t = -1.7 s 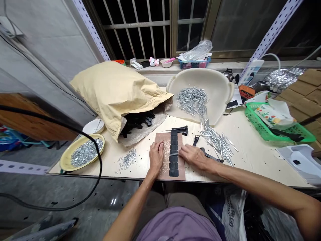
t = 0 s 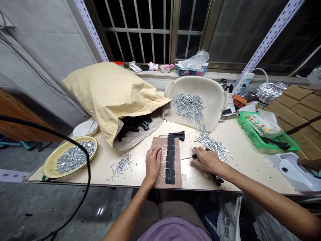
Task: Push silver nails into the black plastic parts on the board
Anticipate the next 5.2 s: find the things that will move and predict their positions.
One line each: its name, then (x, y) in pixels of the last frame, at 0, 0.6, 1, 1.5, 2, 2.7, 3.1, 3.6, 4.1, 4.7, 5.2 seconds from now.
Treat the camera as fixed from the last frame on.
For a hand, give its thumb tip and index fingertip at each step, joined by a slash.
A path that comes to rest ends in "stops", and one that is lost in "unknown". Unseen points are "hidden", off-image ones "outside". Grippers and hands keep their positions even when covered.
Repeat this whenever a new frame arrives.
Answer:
black plastic part with nail: (177, 133) (174, 133) (174, 129) (156, 152) (155, 154) (162, 153) (166, 153) (171, 150) (181, 140) (181, 147) (181, 160)
left hand: (161, 151)/(163, 147) (125, 160)/(128, 156) (130, 157)/(132, 159) (136, 150)/(137, 153) (142, 150)/(143, 151) (148, 150)/(149, 149) (152, 149)/(153, 149) (158, 147)/(160, 147) (162, 148)/(161, 144) stops
right hand: (193, 158)/(196, 151) (169, 134)/(170, 135) (171, 130)/(169, 129) (152, 154)/(146, 151) (154, 155)/(148, 152) (159, 153)/(158, 154) (161, 152)/(161, 155) (168, 149)/(168, 152) (180, 141)/(181, 143) (182, 148)/(179, 151) (180, 155)/(180, 158)

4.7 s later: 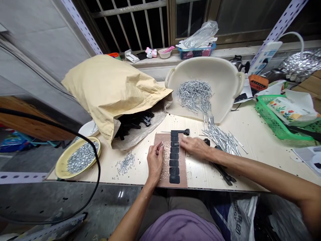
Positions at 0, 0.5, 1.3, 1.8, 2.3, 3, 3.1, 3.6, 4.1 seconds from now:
black plastic part with nail: (185, 144) (185, 159) (184, 153) (185, 152) (196, 157) (196, 157) (196, 157) hidden hidden
black plastic part with nail: (181, 132) (181, 132) (181, 132) (181, 132) (181, 132) (175, 126) (173, 120) (161, 149) (163, 152)
left hand: (164, 148)/(163, 142) (163, 147)/(162, 142) (163, 147)/(162, 141) (163, 147)/(161, 141) (164, 148)/(163, 142) (132, 161)/(135, 157) (134, 158)/(137, 157) (138, 151)/(140, 154) (145, 151)/(149, 151)
right hand: (185, 145)/(183, 148) (184, 153)/(184, 155) (183, 151)/(182, 153) (184, 153)/(184, 155) (188, 145)/(192, 147) (172, 125)/(171, 125) (169, 122)/(170, 122) (156, 152)/(150, 148) (158, 157)/(152, 153)

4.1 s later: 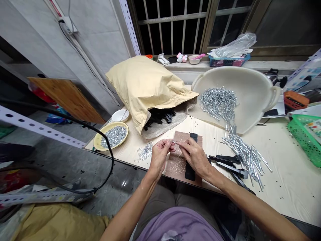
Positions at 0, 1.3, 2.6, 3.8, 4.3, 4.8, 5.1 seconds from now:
black plastic part with nail: (185, 147) (190, 151) (198, 153) (225, 151) (210, 150) (207, 150) (206, 150)
left hand: (172, 140)/(173, 142) (180, 146)/(179, 146) (190, 146)/(188, 149) (221, 143)/(218, 150) (202, 141)/(201, 148) (196, 142)/(197, 144) (197, 143)/(195, 145)
right hand: (181, 148)/(176, 144) (188, 150)/(187, 151) (196, 153)/(195, 153) (225, 151)/(222, 151) (208, 150)/(206, 150) (204, 149)/(204, 152) (204, 150)/(202, 149)

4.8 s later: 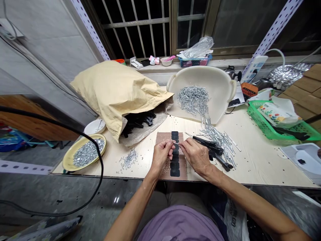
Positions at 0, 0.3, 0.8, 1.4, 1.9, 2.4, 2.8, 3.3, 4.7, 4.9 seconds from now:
brown board with black pads: (171, 157) (171, 157) (171, 157) (171, 157) (171, 157) (171, 157) (171, 157) (158, 153) stops
black plastic part with nail: (185, 146) (184, 146) (185, 148) (187, 148) (185, 149) (185, 150) (189, 148) (183, 147) (177, 152) (176, 151)
left hand: (173, 141)/(176, 142) (174, 142)/(175, 144) (176, 143)/(176, 147) (176, 143)/(175, 147) (176, 144)/(175, 147) (175, 144)/(175, 148) (172, 146)/(173, 143) (160, 154)/(159, 144) (163, 147)/(165, 148) (162, 146)/(165, 146)
right hand: (181, 146)/(182, 148) (181, 147)/(181, 146) (181, 148)/(181, 148) (181, 148)/(181, 148) (182, 149)/(180, 149) (180, 149)/(182, 155) (184, 148)/(185, 152) (178, 148)/(175, 149) (171, 152)/(169, 152) (170, 150)/(169, 153)

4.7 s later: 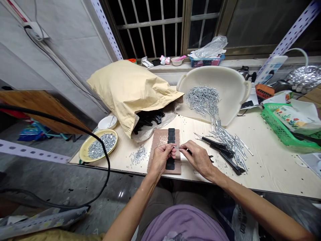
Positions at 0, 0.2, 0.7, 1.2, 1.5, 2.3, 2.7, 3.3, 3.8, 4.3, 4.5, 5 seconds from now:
black plastic part with nail: (188, 151) (187, 150) (185, 148) (181, 139) (181, 136) (181, 135) (179, 147) (177, 146) (197, 139) hidden hidden hidden
bunch of black plastic parts with nails: (222, 151) (222, 151) (222, 151) (222, 151) (222, 151) (222, 151) (222, 151) (222, 151) (222, 151) (226, 151) (227, 136) (259, 161)
left hand: (174, 145)/(176, 146) (173, 144)/(175, 144) (173, 143)/(176, 143) (161, 141)/(162, 137) (162, 145)/(163, 140) (160, 144)/(161, 139) (158, 144)/(159, 139) (157, 144)/(159, 139) (158, 144)/(158, 139) (160, 144)/(158, 139) stops
right hand: (182, 150)/(180, 150) (181, 148)/(180, 151) (178, 147)/(179, 149) (179, 137)/(179, 138) (177, 135)/(178, 136) (178, 141)/(178, 144) (176, 144)/(176, 148) (175, 145)/(176, 148) (192, 141)/(190, 140) (204, 138)/(205, 136) (214, 125)/(212, 122) unknown

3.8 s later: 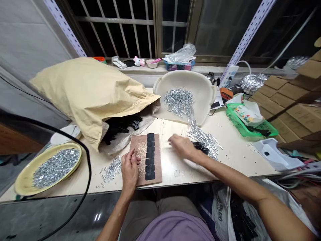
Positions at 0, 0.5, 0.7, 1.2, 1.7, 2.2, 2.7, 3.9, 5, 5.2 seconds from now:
brown board with black pads: (146, 159) (146, 159) (146, 159) (146, 159) (146, 159) (146, 159) (162, 162) (159, 158) stops
bunch of black plastic parts with nails: (201, 148) (203, 151) (203, 137) (228, 158) (264, 187) hidden hidden hidden hidden hidden
bunch of black plastic parts: hidden hidden hidden hidden hidden hidden hidden (143, 128) (128, 131) (128, 135)
left hand: (134, 155)/(134, 149) (137, 155)/(135, 149) (138, 155)/(136, 149) (138, 155)/(137, 149) (140, 156)/(139, 149) (127, 168)/(124, 160) (146, 166)/(145, 156) (136, 136)/(136, 125) (135, 130)/(136, 133) (133, 129)/(136, 133)
right hand: (171, 146)/(169, 145) (183, 141)/(183, 139) (190, 128)/(188, 126) unknown

